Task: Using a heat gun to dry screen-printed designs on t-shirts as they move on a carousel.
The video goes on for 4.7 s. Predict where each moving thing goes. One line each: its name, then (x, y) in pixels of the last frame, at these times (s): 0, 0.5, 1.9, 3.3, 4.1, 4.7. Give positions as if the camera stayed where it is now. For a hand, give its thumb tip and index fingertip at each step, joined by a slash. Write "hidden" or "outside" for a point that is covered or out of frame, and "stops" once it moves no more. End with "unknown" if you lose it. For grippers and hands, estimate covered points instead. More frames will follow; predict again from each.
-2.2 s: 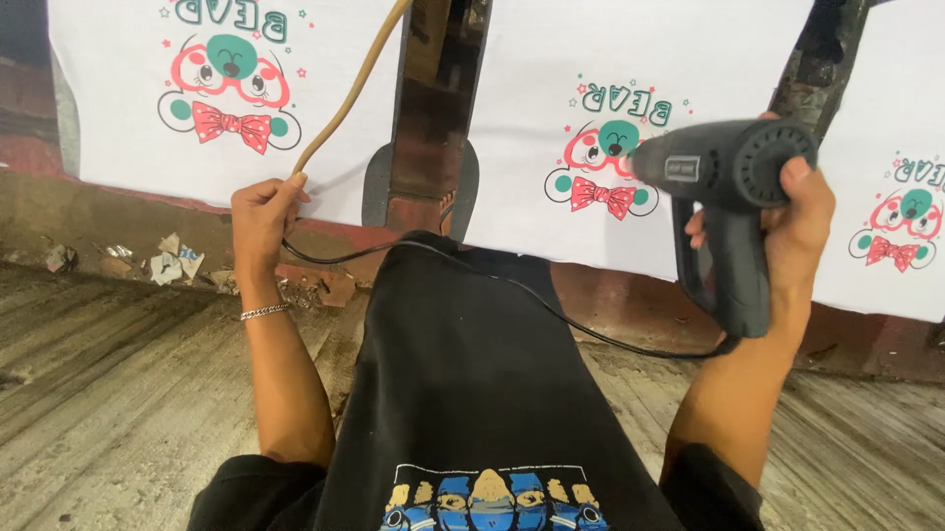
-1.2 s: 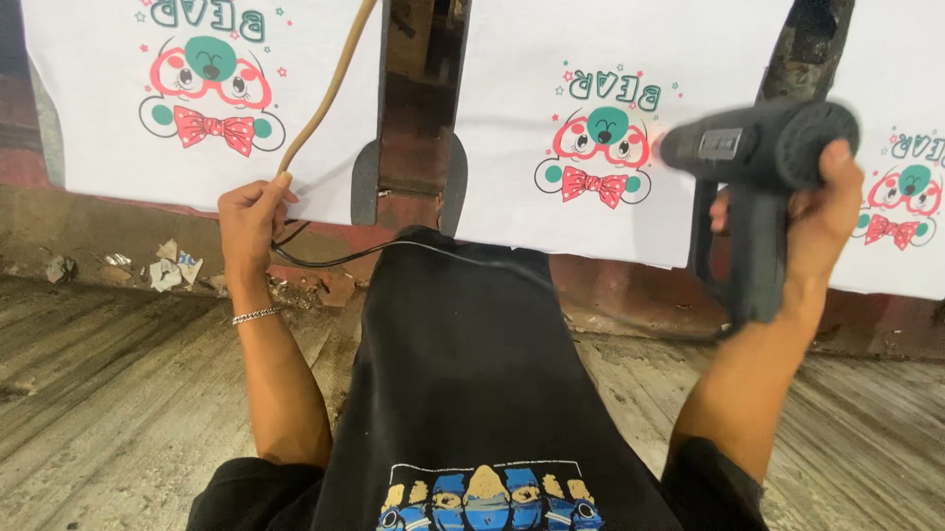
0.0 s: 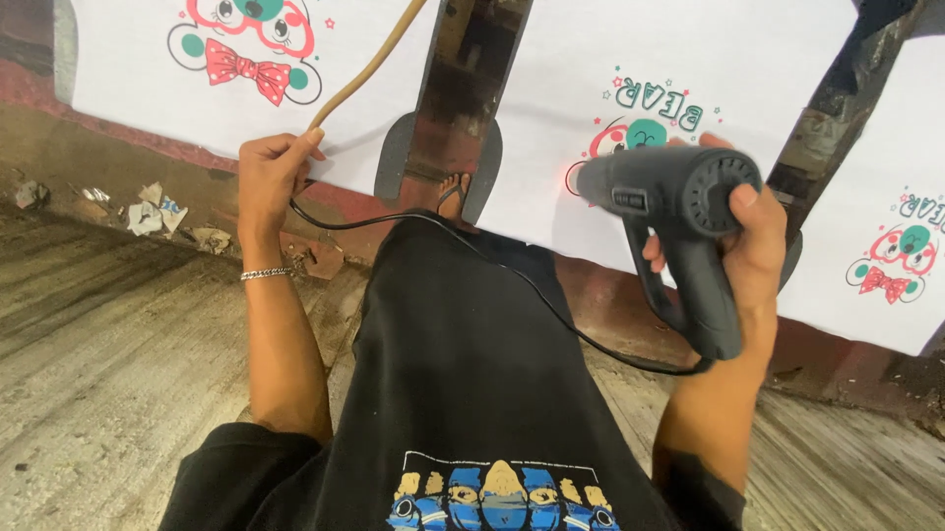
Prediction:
black heat gun: (679, 215) (682, 220) (753, 252) (771, 230) outside outside
yellow power cable with black tape: (369, 68) (366, 77) (367, 65) (417, 50) outside outside
left hand: (320, 130)/(319, 165) (319, 131)/(321, 163) (316, 127)/(321, 158) (287, 153)/(286, 178) outside outside
right hand: (735, 191)/(701, 146) (730, 198)/(710, 148) (826, 239)/(754, 213) (875, 239)/(870, 205) outside outside

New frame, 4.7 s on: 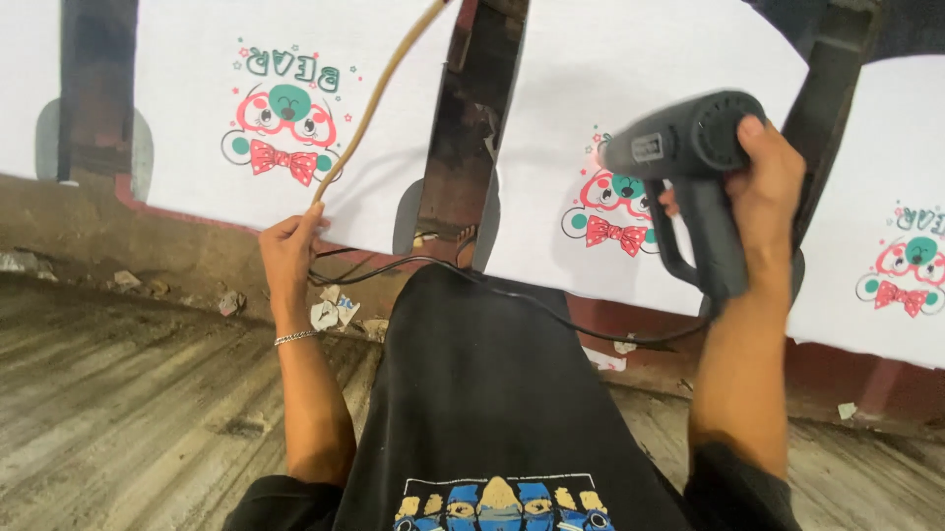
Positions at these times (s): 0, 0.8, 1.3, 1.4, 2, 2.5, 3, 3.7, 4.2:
black heat gun: (694, 165) (725, 154) (740, 180) (750, 167) (774, 184) (686, 202) (714, 210) (749, 237) (753, 231)
yellow power cable with black tape: (376, 94) (379, 91) (370, 65) (371, 65) (373, 63) (364, 73) (364, 84) (361, 81) (356, 85)
right hand: (740, 121)/(718, 145) (785, 114)/(756, 125) (800, 139)/(763, 163) (815, 136)/(781, 143) (847, 152)/(799, 167) (746, 167)/(707, 141) (768, 178)/(734, 188) (810, 203)/(770, 210) (822, 208)/(777, 208)

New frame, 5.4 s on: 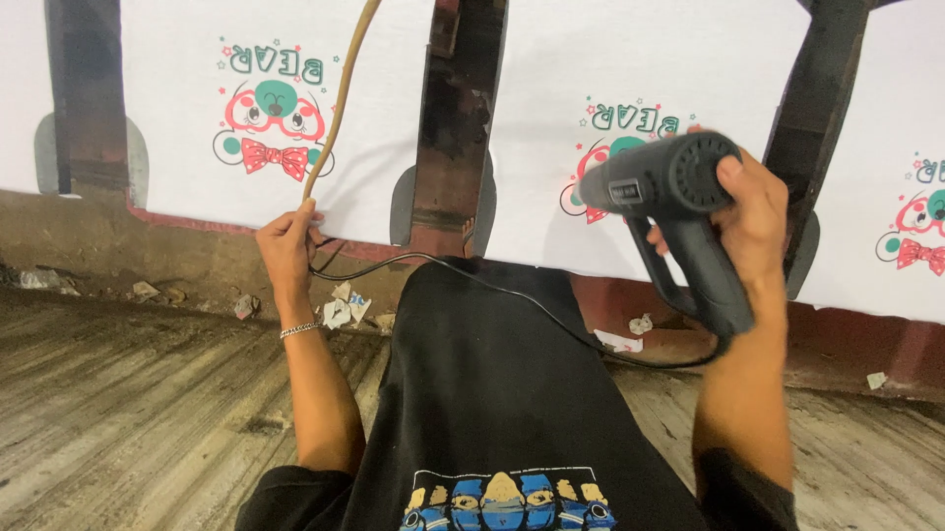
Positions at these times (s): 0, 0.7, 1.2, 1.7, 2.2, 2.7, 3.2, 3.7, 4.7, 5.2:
black heat gun: (673, 204) (653, 219) (679, 248) (699, 227) (720, 247) (749, 255) (769, 253) (646, 197) (225, 52) (176, 41)
yellow power cable with black tape: (341, 100) (340, 95) (342, 100) (343, 103) (334, 100) (330, 105) (326, 104) (396, 39) outside outside
left hand: (310, 202)/(324, 216) (307, 196)/(315, 216) (309, 198)/(324, 213) (311, 197)/(325, 213) (307, 198)/(323, 212) (307, 197)/(321, 212) (305, 196)/(320, 209) (268, 221)/(274, 249) outside outside
right hand: (718, 164)/(683, 144) (703, 200)/(676, 175) (708, 214)/(684, 187) (752, 189)/(719, 194) (780, 212)/(750, 191) (807, 222)/(777, 193) (833, 225)/(811, 193) (725, 165)/(681, 134) outside outside/(206, 17)

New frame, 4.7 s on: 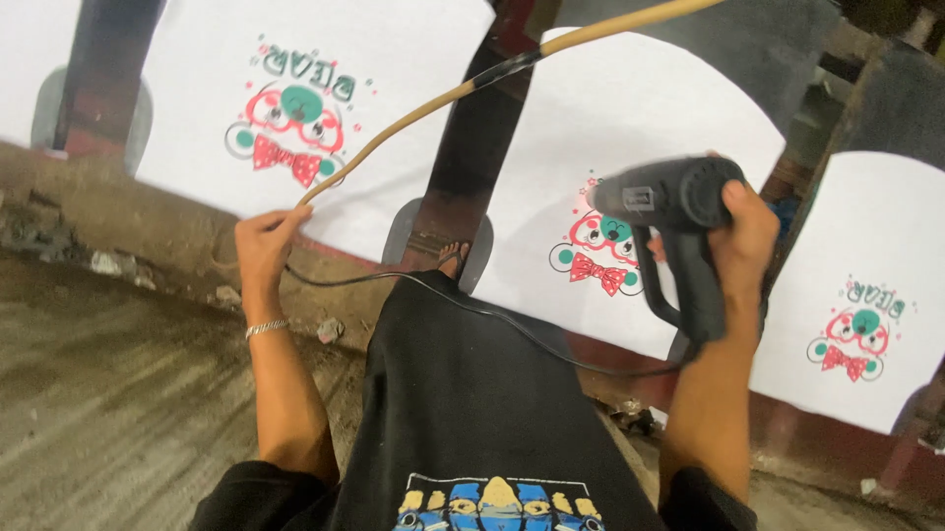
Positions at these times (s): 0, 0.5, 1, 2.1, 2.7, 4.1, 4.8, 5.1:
black heat gun: (679, 221) (690, 224) (692, 202) (744, 254) (737, 271) (625, 304) (630, 321) (634, 325)
yellow power cable with black tape: (461, 91) (465, 92) (469, 101) (450, 76) (427, 79) (396, 108) (390, 112) (386, 114)
left hand: (309, 210)/(309, 222) (295, 207)/(300, 228) (298, 211)/(297, 233) (289, 208)/(295, 229) (287, 206)/(297, 223) (291, 202)/(293, 220) stops
right hand: (729, 189)/(707, 163) (741, 184)/(718, 212) (751, 170)/(714, 186) (799, 227)/(766, 242) (793, 246)/(761, 268) (655, 275)/(627, 240) (660, 292)/(641, 262) (666, 300)/(648, 263)

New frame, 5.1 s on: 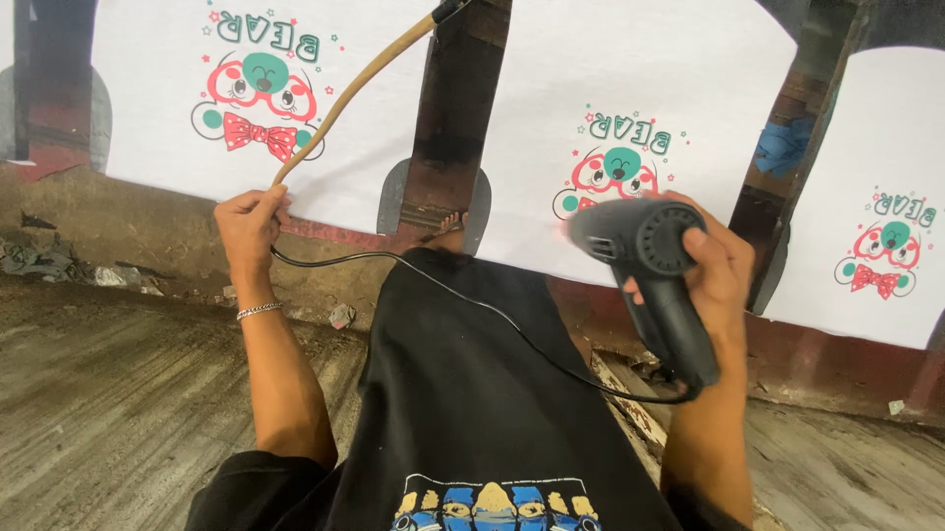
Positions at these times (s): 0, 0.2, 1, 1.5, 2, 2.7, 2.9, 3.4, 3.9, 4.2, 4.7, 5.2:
black heat gun: (650, 265) (668, 238) (694, 273) (724, 263) (738, 283) (747, 218) (752, 242) (729, 208) (631, 171) (347, 96) (198, 6) outside
yellow power cable with black tape: (360, 80) (353, 82) (347, 77) (342, 71) (337, 59) (337, 68) (353, 66) (371, 77) (472, 52) (343, 45) outside outside
left hand: (281, 184)/(285, 202) (280, 183)/(284, 201) (277, 190)/(288, 201) (276, 189)/(289, 200) (273, 189)/(288, 197) (275, 191)/(290, 202) (276, 191)/(290, 201) (281, 195)/(291, 205) (229, 195)/(235, 215) (54, 150)/(60, 172) outside outside
right hand: (683, 234)/(658, 198) (696, 206)/(689, 175) (747, 244)/(710, 224) (781, 243)/(751, 240) (794, 262)/(771, 236) (815, 212)/(777, 205) (825, 218)/(783, 220) (798, 181)/(769, 146) (714, 138)/(674, 103) (405, 27)/outside outside outside

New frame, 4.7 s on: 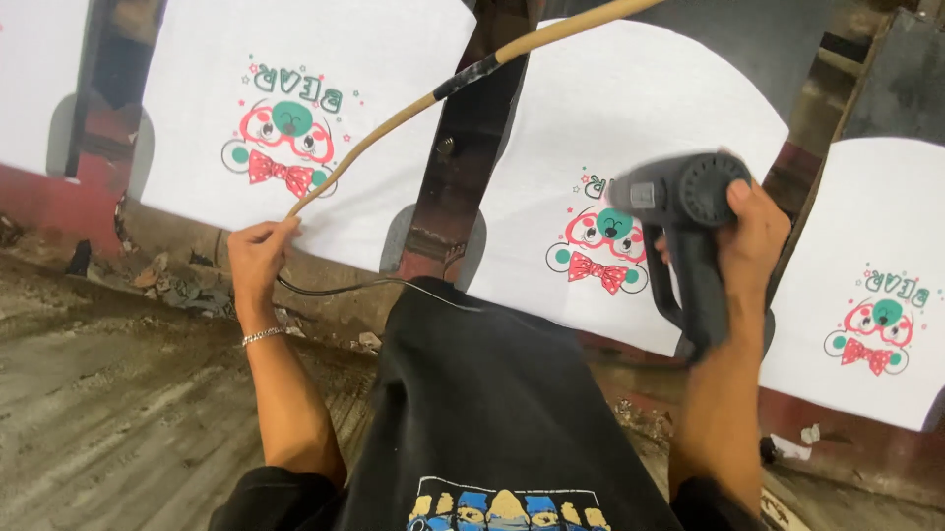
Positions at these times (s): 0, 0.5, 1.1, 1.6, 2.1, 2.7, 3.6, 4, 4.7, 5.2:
black heat gun: (685, 218) (673, 194) (694, 209) (714, 241) (746, 233) (661, 245) (632, 282) (645, 303) (642, 326) (666, 307)
yellow power cable with black tape: (458, 83) (506, 120) (506, 111) (509, 113) (483, 103) (495, 99) (504, 104) (501, 110) (470, 110) (422, 121)
right hand: (728, 181)/(702, 166) (726, 170)/(700, 192) (754, 191)/(729, 205) (787, 216)/(760, 230) (805, 219)/(778, 237) (709, 223)/(691, 192) (659, 256)/(646, 222) (678, 275)/(664, 237) (684, 286)/(669, 246) (715, 296)/(703, 265)

